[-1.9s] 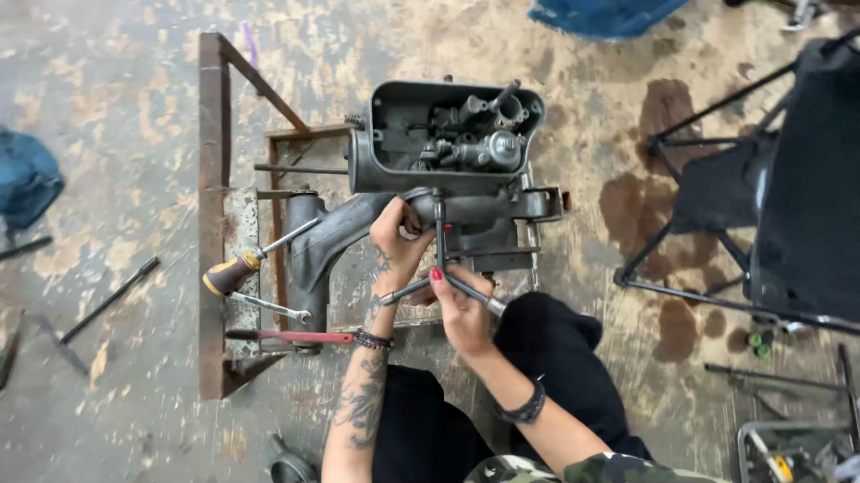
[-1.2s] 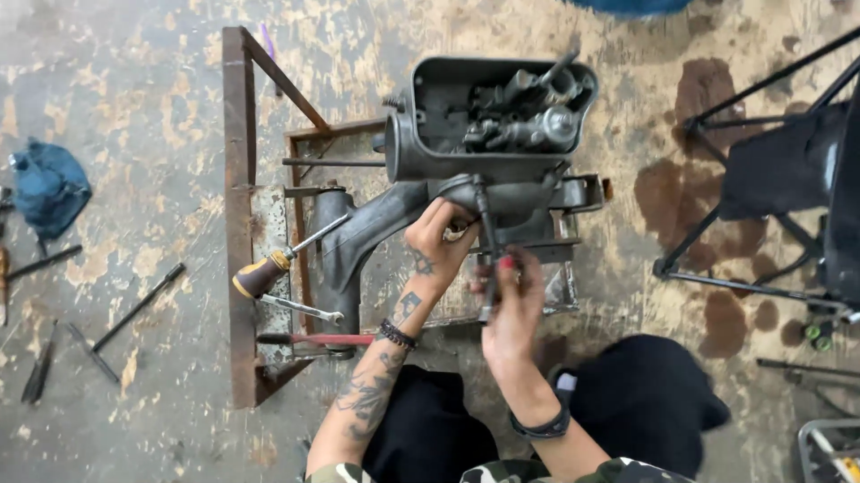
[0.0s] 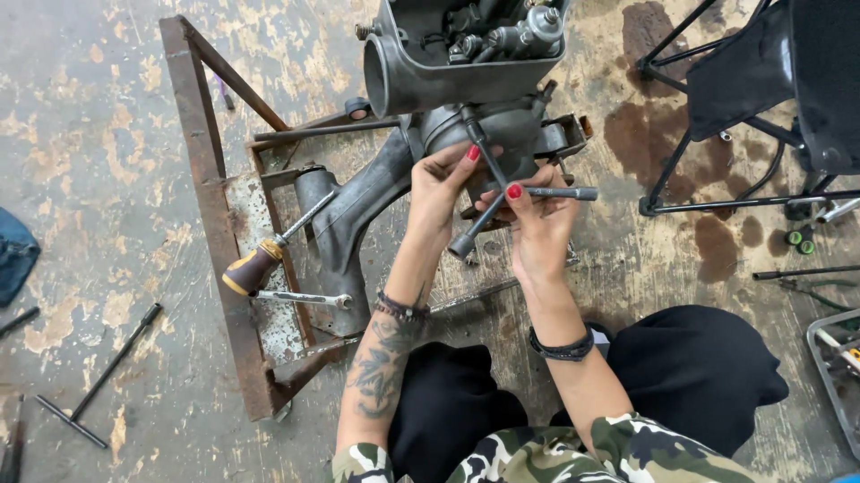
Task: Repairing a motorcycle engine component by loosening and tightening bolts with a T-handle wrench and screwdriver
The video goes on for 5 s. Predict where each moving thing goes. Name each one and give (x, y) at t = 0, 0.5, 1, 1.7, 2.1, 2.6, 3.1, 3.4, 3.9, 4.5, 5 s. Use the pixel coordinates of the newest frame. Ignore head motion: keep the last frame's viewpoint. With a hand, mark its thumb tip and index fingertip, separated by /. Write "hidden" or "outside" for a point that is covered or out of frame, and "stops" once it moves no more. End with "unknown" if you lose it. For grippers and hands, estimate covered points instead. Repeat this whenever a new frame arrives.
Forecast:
Y-shaped three-way socket wrench: (508, 190) (495, 199) (485, 203) (510, 192) (509, 190) (502, 197) (501, 197) (492, 201) (499, 192) (501, 192) (487, 187)
left hand: (485, 147)/(487, 139) (485, 143)/(483, 134) (478, 143)/(479, 137) (483, 140)/(490, 140) (477, 133)/(491, 137) (478, 139)/(489, 139) (479, 138)/(488, 137) (477, 139)/(488, 140) (483, 133)/(490, 134) (481, 140)/(487, 135) (473, 131)/(482, 134)
right hand: (512, 182)/(523, 188) (536, 212)/(633, 180) (481, 199)/(488, 203) (496, 215)/(517, 195) (521, 175)/(545, 152) (476, 206)/(503, 193) (549, 191)/(632, 161) (523, 194)/(561, 185) (472, 215)/(487, 177) (500, 231)/(592, 193) (484, 193)/(489, 175)

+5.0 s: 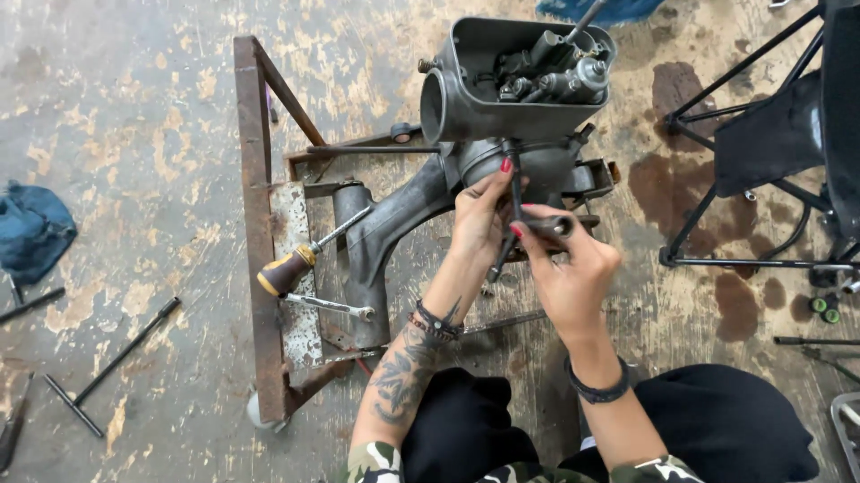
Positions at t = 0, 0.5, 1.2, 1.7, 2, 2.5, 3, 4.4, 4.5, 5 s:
Y-shaped three-way socket wrench: (519, 221) (547, 219) (539, 224) (531, 230) (525, 228) (535, 227) (534, 223) (548, 221) (544, 221) (533, 221)
left hand: (509, 166)/(516, 171) (525, 163)/(530, 171) (527, 162)/(531, 168) (528, 164)/(527, 169) (527, 172)/(529, 176) (537, 176)/(537, 177) (531, 170)/(530, 181) (535, 173)/(542, 173) (534, 173)/(540, 173) (529, 173)/(534, 174)
right hand: (518, 226)/(526, 209) (576, 225)/(656, 190) (541, 225)/(572, 176) (512, 254)/(523, 227) (507, 229)/(515, 218) (577, 244)/(660, 201) (539, 224)/(535, 251) (575, 221)/(598, 208) (575, 227)/(634, 205) (541, 228)/(564, 218)

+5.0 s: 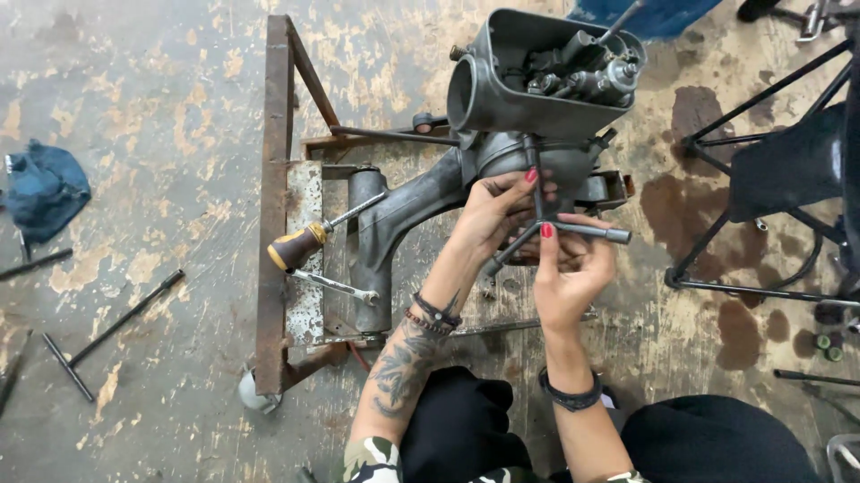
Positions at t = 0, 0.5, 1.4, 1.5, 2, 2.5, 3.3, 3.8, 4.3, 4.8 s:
Y-shaped three-way socket wrench: (542, 221) (542, 224) (544, 226) (544, 230) (539, 224) (538, 218) (549, 222) (550, 216) (537, 216) (519, 218)
left hand: (542, 174)/(546, 177) (537, 177)/(541, 177) (537, 183)/(540, 186) (540, 182)/(540, 186) (535, 182)/(542, 184) (541, 179)/(540, 184) (539, 187)/(550, 179) (545, 177)/(549, 176) (522, 235)/(533, 235) (511, 229)/(502, 209)
right hand: (549, 229)/(573, 220) (581, 246)/(647, 227) (527, 259)/(597, 226) (508, 251)/(548, 222) (563, 231)/(544, 234) (526, 221)/(541, 217) (574, 254)/(618, 234) (577, 228)/(636, 221) (569, 227)/(591, 228) (533, 230)/(536, 221)

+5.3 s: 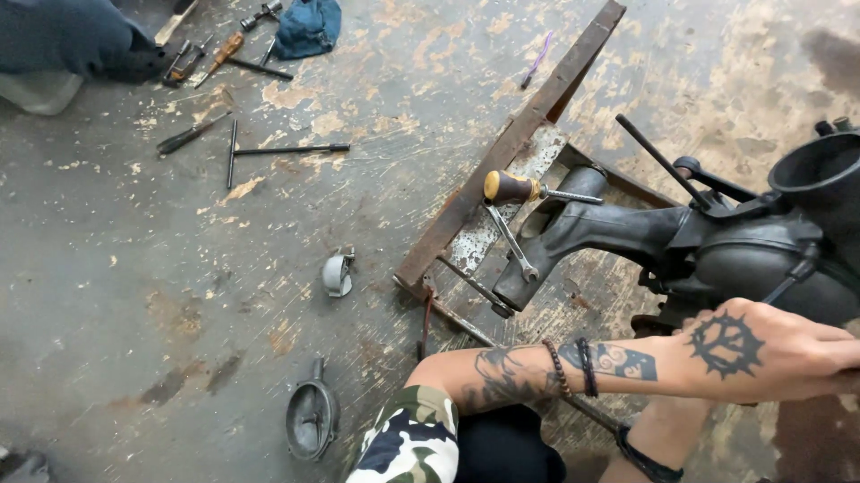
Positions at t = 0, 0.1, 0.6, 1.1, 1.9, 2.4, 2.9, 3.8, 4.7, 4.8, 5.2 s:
Y-shaped three-way socket wrench: (773, 298) (782, 294) (743, 330) (764, 336) (756, 323) (763, 324) (748, 331) (744, 335) (770, 342) (762, 343) (761, 348)
left hand: (859, 380)/outside outside/(859, 358) (732, 286)/(753, 294) (801, 316)/(781, 327) (711, 326)/(694, 365) (838, 307)/(815, 306) (767, 301)/(778, 294) (766, 311)/(783, 314) (786, 318)/(781, 318) (791, 318)/(781, 320) (783, 310)/(784, 321)
right hand: (718, 312)/(711, 312) (718, 303)/(709, 305) (746, 304)/(715, 313) (755, 359)/(830, 365) (787, 372)/(775, 348) (723, 333)/(706, 331) (742, 340)/(701, 326) (757, 355)/(745, 361) outside (848, 409)/(850, 411) (831, 407)/(816, 391)

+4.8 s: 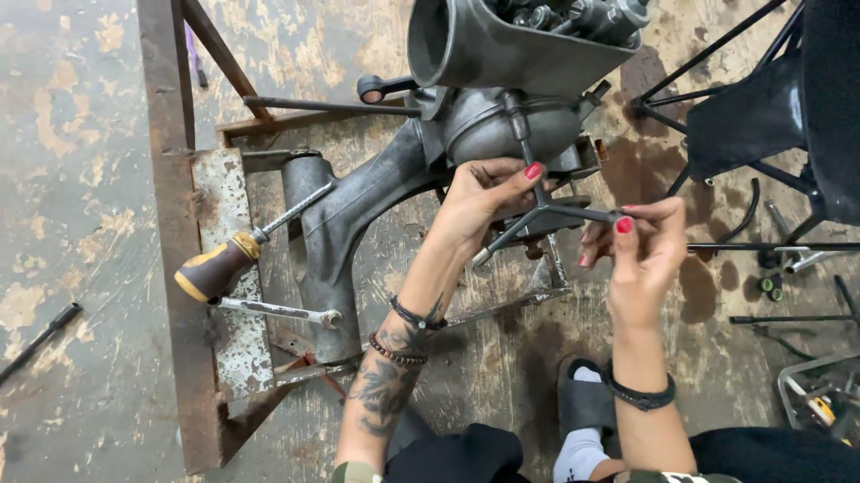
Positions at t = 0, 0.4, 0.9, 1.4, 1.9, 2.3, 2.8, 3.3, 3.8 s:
Y-shaped three-way socket wrench: (543, 205) (547, 208) (543, 206) (542, 193) (534, 202) (532, 210) (524, 197) (526, 201) (545, 200)
left hand: (544, 167)/(542, 168) (536, 159)/(545, 162) (530, 160)/(542, 162) (524, 252)/(594, 274) (486, 231)/(497, 198) (514, 231)/(523, 237) (500, 234)/(482, 218) (409, 241)/(366, 193) (425, 202)/(402, 155)
right hand: (627, 217)/(629, 211) (616, 229)/(601, 214) (548, 211)/(564, 186) (462, 241)/(479, 243) (533, 212)/(489, 229) (543, 225)/(577, 198) (551, 210)/(516, 178) (515, 221)/(502, 212) (532, 184)/(529, 153)

